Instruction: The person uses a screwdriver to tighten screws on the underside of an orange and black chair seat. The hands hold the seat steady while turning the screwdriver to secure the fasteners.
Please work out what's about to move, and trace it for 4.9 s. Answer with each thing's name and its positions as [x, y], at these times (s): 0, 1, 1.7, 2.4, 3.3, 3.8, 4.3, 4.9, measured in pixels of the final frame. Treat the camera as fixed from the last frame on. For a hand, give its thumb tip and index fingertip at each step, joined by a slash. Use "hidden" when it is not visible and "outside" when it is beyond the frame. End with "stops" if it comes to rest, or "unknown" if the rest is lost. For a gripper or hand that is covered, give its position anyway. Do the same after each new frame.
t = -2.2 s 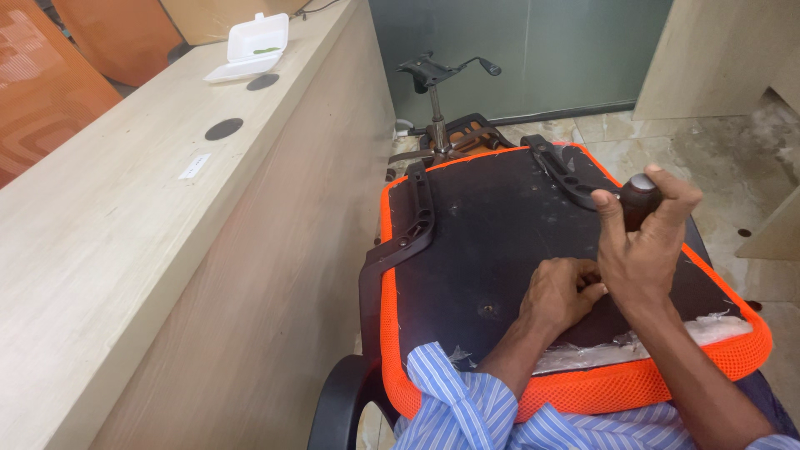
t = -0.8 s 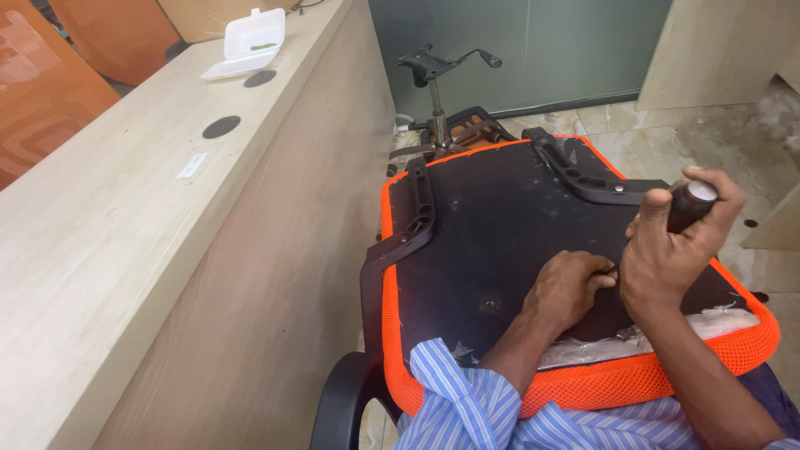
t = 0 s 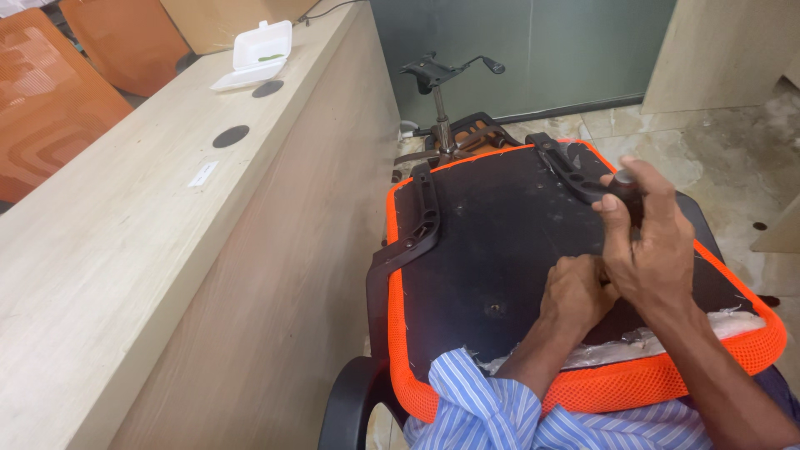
screwdriver with dark red handle: [626, 202] [641, 212] [643, 214] [699, 225] [646, 230] [660, 222] [662, 216] [649, 219]
left hand: [624, 282]/[615, 283] [627, 288]/[626, 267] [625, 289]/[627, 270] [633, 290]/[634, 267] [634, 288]/[633, 271] stops
right hand: [607, 203]/[626, 169] [618, 209]/[651, 163] [617, 226]/[677, 171] [682, 235]/[716, 209] [644, 254]/[666, 196] [648, 237]/[699, 181] [653, 228]/[695, 172] [638, 236]/[663, 175]

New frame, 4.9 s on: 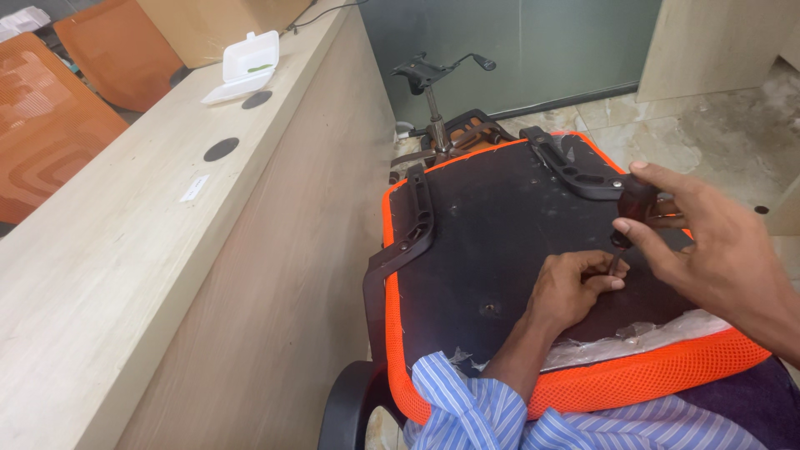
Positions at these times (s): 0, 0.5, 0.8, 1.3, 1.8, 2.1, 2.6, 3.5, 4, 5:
screwdriver with dark red handle: [631, 214] [632, 209] [631, 214] [613, 225] [619, 212] [625, 211] [611, 217] stops
right hand: [622, 232]/[642, 170] [618, 228]/[656, 163] [613, 235]/[655, 165] [590, 250]/[627, 180] [605, 236]/[636, 163] [610, 232]/[646, 159] [596, 241]/[624, 171] [604, 235]/[629, 173] [600, 241]/[624, 174] [607, 232]/[630, 180]

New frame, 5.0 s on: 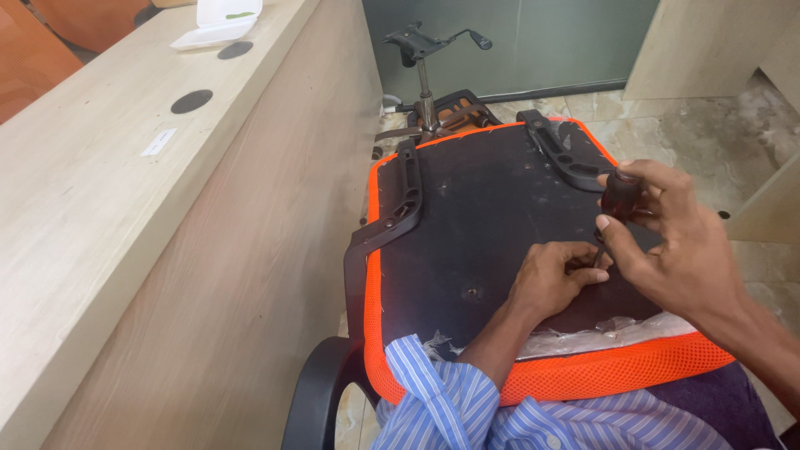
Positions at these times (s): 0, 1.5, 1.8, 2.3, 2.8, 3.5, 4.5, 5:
screwdriver with dark red handle: [616, 207] [621, 203] [617, 203] [633, 201] [624, 201] [631, 197] [642, 196] [639, 196]
left hand: [606, 277]/[604, 260] [606, 267]/[614, 249] [612, 262]/[615, 253] [606, 260]/[621, 254] [609, 265]/[613, 253] [610, 265]/[607, 248] [619, 263]/[624, 247] [617, 265]/[619, 251]
right hand: [604, 223]/[637, 169] [608, 216]/[636, 156] [605, 220]/[634, 156] [609, 215]/[658, 146] [612, 219]/[639, 150] [611, 220]/[655, 149] [623, 210]/[666, 144] [622, 208]/[665, 148]

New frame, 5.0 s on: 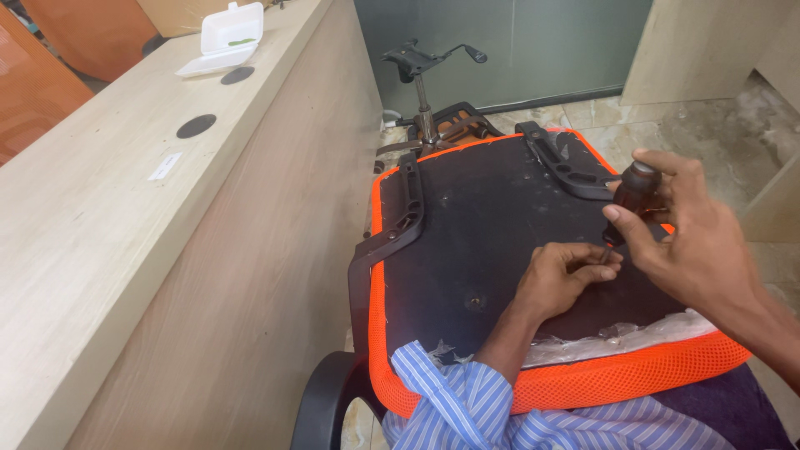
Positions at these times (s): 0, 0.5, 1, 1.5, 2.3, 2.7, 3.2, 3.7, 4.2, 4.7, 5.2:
screwdriver with dark red handle: [628, 204] [622, 205] [637, 202] [633, 207] [622, 214] [627, 208] [625, 209] [620, 210] [633, 205] [621, 208] [611, 208]
right hand: [612, 215]/[650, 156] [593, 234]/[651, 151] [623, 211]/[670, 162] [614, 215]/[665, 162] [592, 241]/[644, 169] [600, 226]/[651, 162] [605, 228]/[650, 163] [597, 237]/[634, 156] [617, 215]/[643, 153] [605, 231]/[637, 157] [607, 226]/[619, 160]

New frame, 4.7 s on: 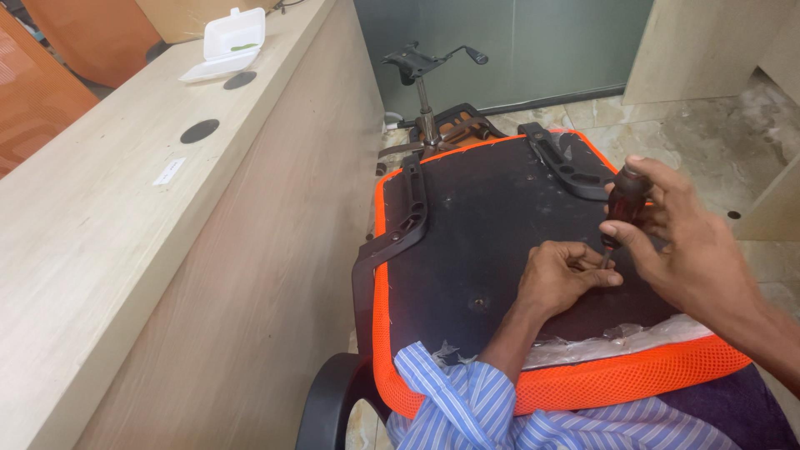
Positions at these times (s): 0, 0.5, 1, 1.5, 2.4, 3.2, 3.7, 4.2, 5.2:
screwdriver with dark red handle: [622, 209] [613, 209] [610, 212] [597, 216] [575, 218] [615, 213] [613, 215] [616, 216] [608, 210]
left hand: [617, 280]/[608, 269] [613, 267]/[624, 261] [614, 273]/[617, 266] [612, 271]/[616, 262] [603, 272]/[603, 269] [619, 279]/[613, 266] [616, 279]/[616, 267] [610, 278]/[614, 268] [610, 275]/[608, 263]
right hand: [607, 232]/[638, 158] [608, 227]/[620, 161] [589, 229]/[624, 169] [569, 236]/[601, 172] [561, 240]/[574, 182] [588, 234]/[626, 171] [592, 234]/[627, 176] [578, 239]/[632, 178] [582, 235]/[618, 165]

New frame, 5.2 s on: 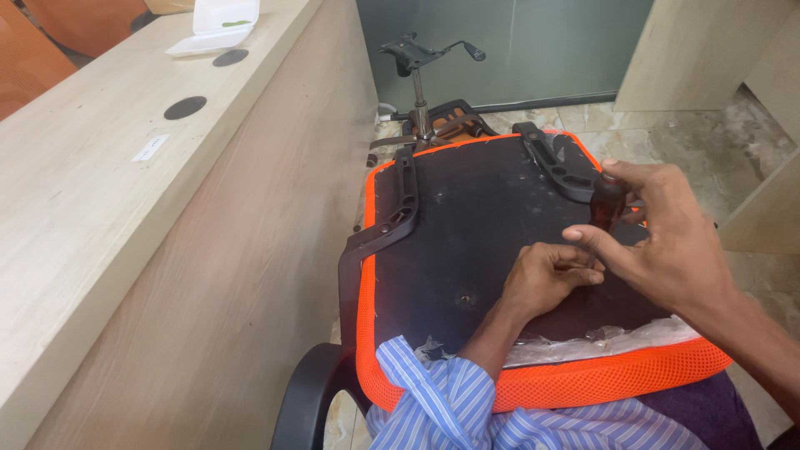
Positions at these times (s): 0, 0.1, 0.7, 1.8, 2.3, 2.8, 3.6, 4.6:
screwdriver with dark red handle: [602, 212] [605, 210] [599, 211] [614, 210] [618, 211] [615, 211] [605, 211] [606, 210]
right hand: [575, 237]/[615, 168] [576, 239]/[625, 168] [595, 221]/[600, 164] [596, 217]/[630, 165] [591, 222]/[634, 163] [579, 233]/[636, 166] [583, 233]/[624, 166] [594, 219]/[624, 168]

